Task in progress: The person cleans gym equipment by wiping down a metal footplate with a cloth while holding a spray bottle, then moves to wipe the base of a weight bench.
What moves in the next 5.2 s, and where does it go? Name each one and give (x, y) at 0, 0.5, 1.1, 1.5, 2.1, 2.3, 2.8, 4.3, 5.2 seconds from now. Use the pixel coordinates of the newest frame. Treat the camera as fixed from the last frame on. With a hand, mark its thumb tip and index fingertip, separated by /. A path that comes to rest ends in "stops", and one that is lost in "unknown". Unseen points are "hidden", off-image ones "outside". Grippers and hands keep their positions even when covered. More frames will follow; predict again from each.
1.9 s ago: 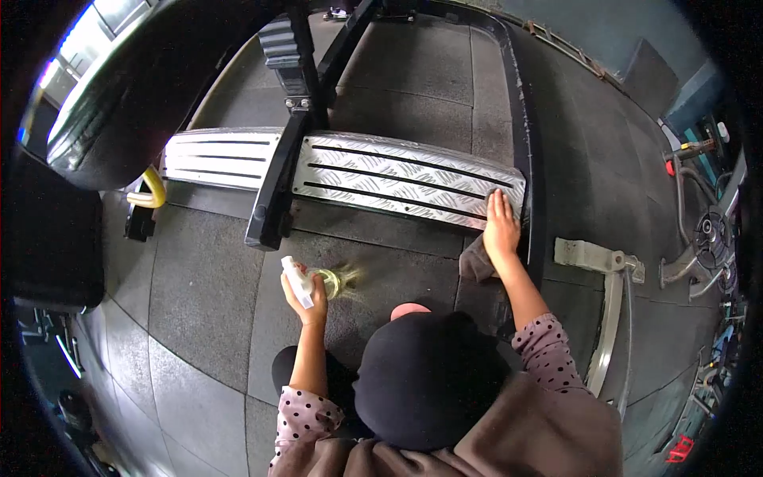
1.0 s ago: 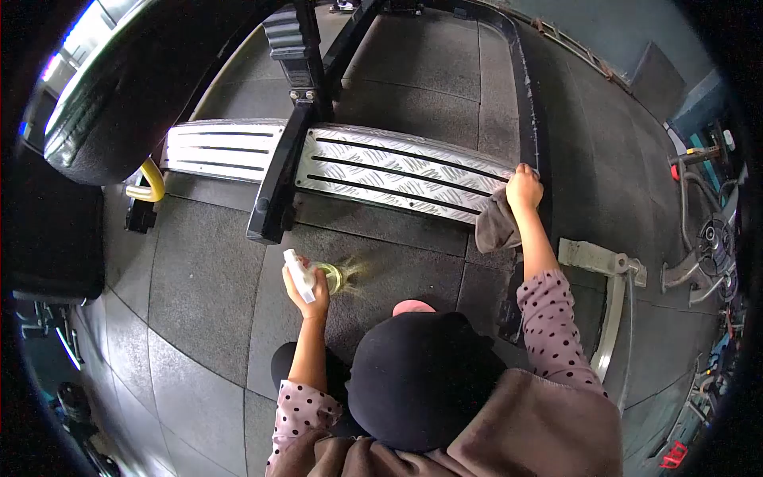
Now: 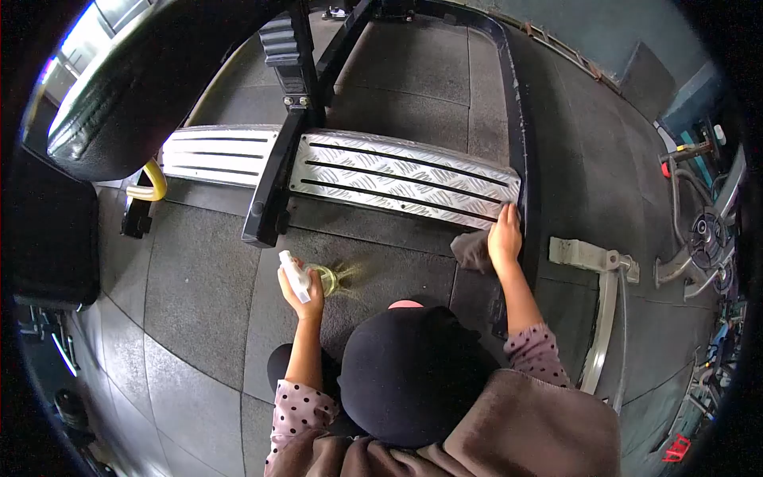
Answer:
right hand: (498, 222)/(508, 205) (493, 231)/(506, 210) (498, 230)/(505, 210) (488, 225)/(505, 203) (488, 241)/(501, 216) (492, 223)/(507, 202) (490, 227)/(506, 205) (433, 219)/(431, 195) (483, 232)/(482, 221)

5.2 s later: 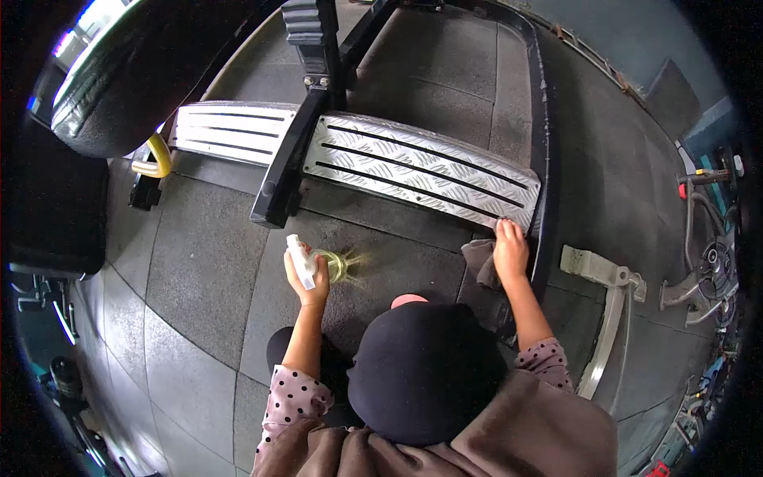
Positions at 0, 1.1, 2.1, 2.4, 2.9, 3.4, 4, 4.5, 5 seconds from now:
brown cleaning cloth: (482, 260) (485, 262) (469, 262) (472, 262) (466, 258) (461, 251) stops
right hand: (497, 233)/(497, 222) (503, 237)/(503, 220) (463, 227)/(461, 211) (454, 223)/(452, 211) (451, 220)/(447, 209) (441, 217)/(435, 206) stops

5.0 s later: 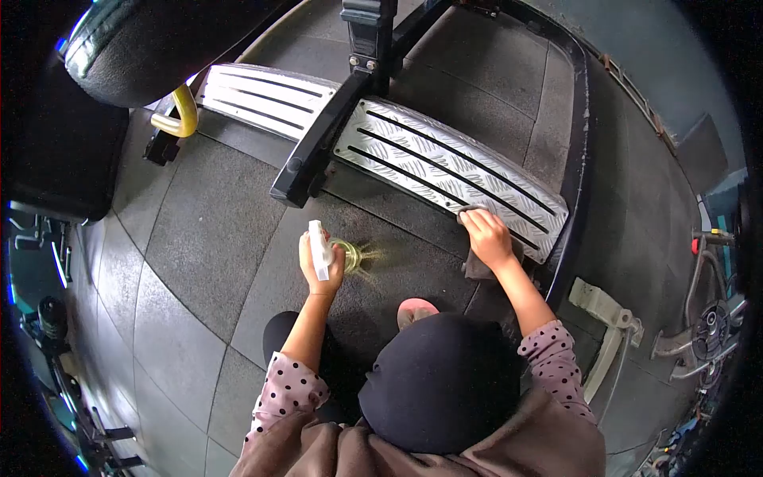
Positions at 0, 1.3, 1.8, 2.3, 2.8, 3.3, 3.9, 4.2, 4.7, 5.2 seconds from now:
brown cleaning cloth: (478, 265) (472, 269) (476, 269) (471, 269) (515, 234) (497, 131) (452, 169) (450, 168) (561, 171) (488, 193)
right hand: (469, 224)/(465, 214) (462, 229)/(458, 220) (468, 229)/(464, 221) (460, 231)/(455, 222) (562, 210)/(565, 202) (559, 107)/(553, 90) (505, 174)/(506, 172) (489, 173)/(493, 164) (602, 153)/(611, 148) (480, 226)/(481, 197)

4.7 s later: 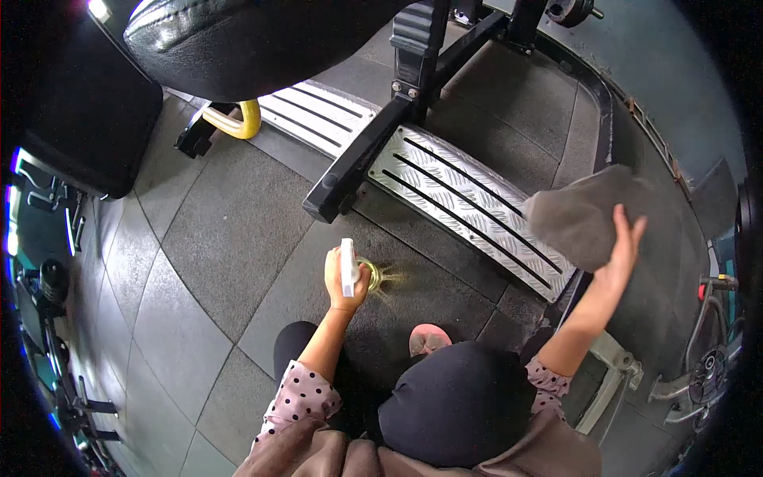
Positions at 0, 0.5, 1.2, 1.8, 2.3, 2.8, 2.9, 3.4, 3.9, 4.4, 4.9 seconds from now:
brown cleaning cloth: (582, 216) (511, 231) (441, 180) (522, 211) (541, 235) (513, 205) (514, 206) (513, 208) stops
right hand: (621, 202)/(629, 197) (501, 261)/(505, 234) (407, 194)/(407, 162) (509, 199)/(522, 184) (504, 240)/(524, 205) (484, 206)/(487, 184) (484, 209)/(485, 187) (481, 212)/(483, 190) (480, 215)/(483, 192) stops

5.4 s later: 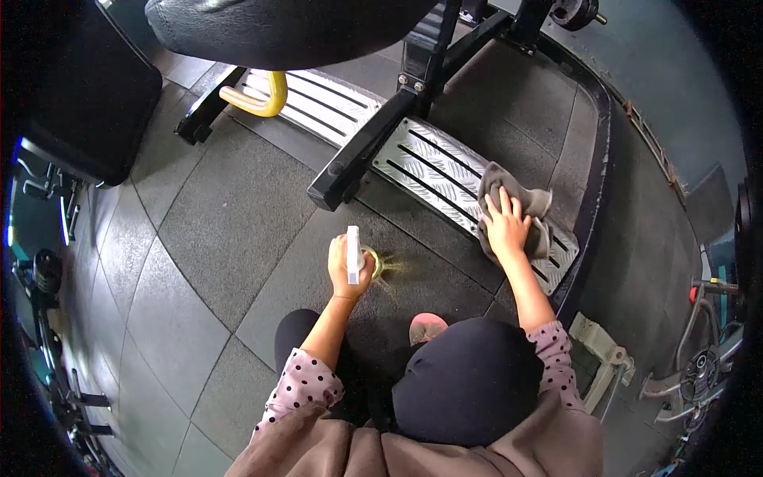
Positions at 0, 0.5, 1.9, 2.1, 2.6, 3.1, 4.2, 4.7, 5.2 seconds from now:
brown cleaning cloth: (513, 213) (513, 214) (510, 213) (514, 218) (515, 222) (514, 220) (458, 166) (500, 211) (477, 181)
left hand: (367, 251)/(356, 239) (367, 253)/(357, 240) (364, 253)/(354, 237) (363, 252)/(355, 236) (365, 252)/(356, 238) (366, 252)/(357, 237) (365, 253)/(358, 238) (369, 254)/(360, 240) (378, 250)/(373, 228)
right hand: (483, 219)/(488, 198) (481, 219)/(487, 197) (479, 206)/(486, 188) (482, 217)/(488, 199) (481, 219)/(488, 200) (482, 218)/(488, 200) (419, 167)/(419, 149) (463, 214)/(467, 194) (444, 181)/(447, 162)

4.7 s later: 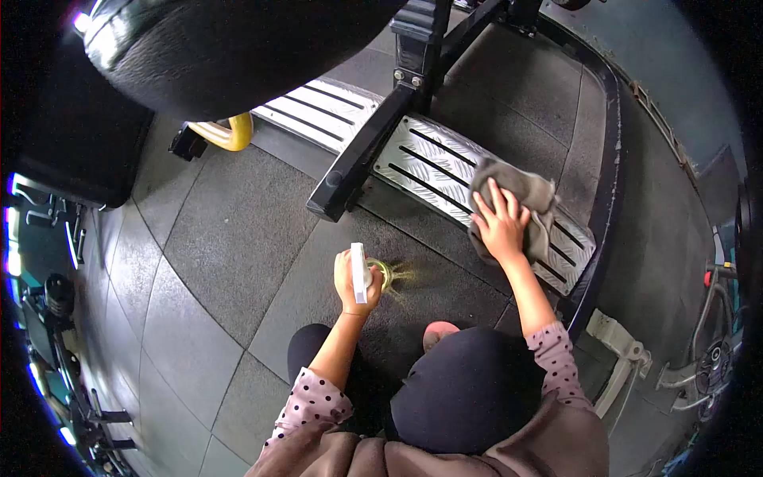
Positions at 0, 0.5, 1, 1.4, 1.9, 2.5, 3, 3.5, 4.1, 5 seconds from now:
brown cleaning cloth: (513, 212) (486, 180) (544, 235) (458, 165) (482, 177) (489, 181) (482, 180) (464, 172) (468, 173) (504, 216)
yellow spray bottle with white trigger: (367, 274) (377, 266) (398, 251) (375, 269) (367, 275) stops
left hand: (375, 269)/(364, 255) (385, 265)/(378, 243) (403, 259)/(400, 236) (383, 267)/(377, 249) (374, 268)/(366, 253) stops
right hand: (473, 217)/(476, 196) (451, 182)/(452, 162) (514, 219)/(523, 199) (419, 178)/(420, 158) (446, 183)/(446, 164) (452, 176)/(455, 159) (446, 176)/(446, 157) (424, 157)/(426, 137) (431, 164)/(433, 141) (468, 220)/(470, 199)

